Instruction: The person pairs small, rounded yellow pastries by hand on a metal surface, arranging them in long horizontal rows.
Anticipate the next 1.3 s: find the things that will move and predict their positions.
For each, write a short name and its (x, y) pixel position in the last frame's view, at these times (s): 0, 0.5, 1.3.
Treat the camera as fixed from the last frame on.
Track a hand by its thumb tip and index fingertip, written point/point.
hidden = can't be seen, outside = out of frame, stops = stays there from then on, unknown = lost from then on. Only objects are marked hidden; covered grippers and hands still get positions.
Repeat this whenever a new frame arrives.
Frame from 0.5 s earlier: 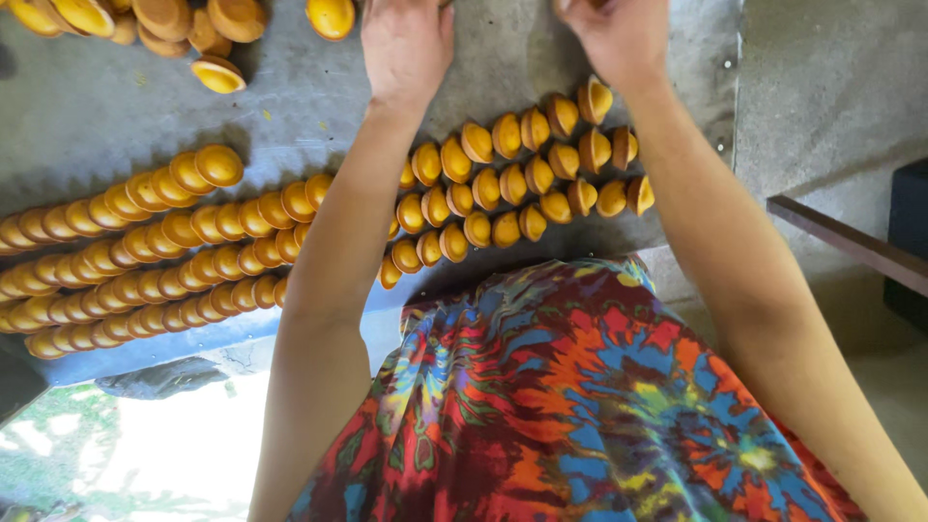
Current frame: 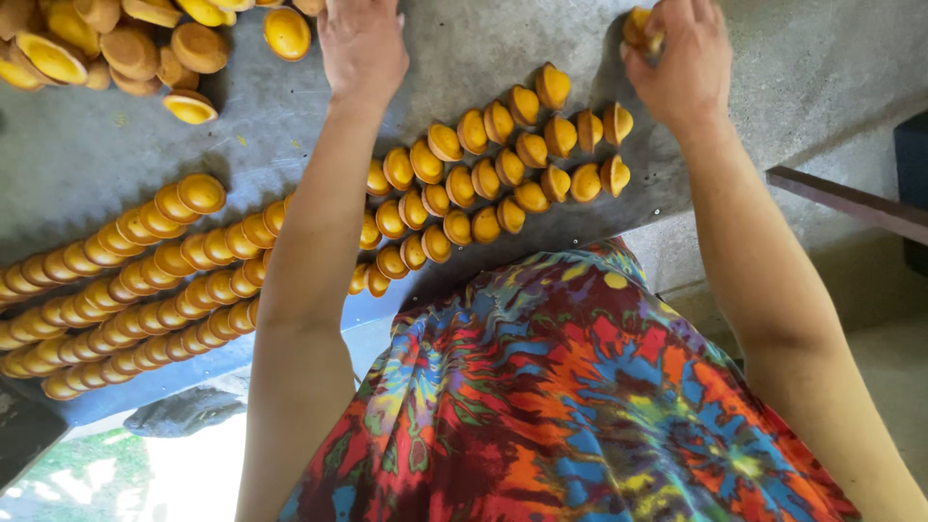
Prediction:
small round yellow pastry: (641, 30) (644, 49) (578, 19)
small round yellow pastry: hidden (591, 60) (547, 23)
left hand: (401, 21)/outside (602, 86)/(586, 42) (381, 49)/(472, 39)
right hand: (638, 50)/(660, 35) (635, 68)/(654, 42) (738, 133)/(677, 98)

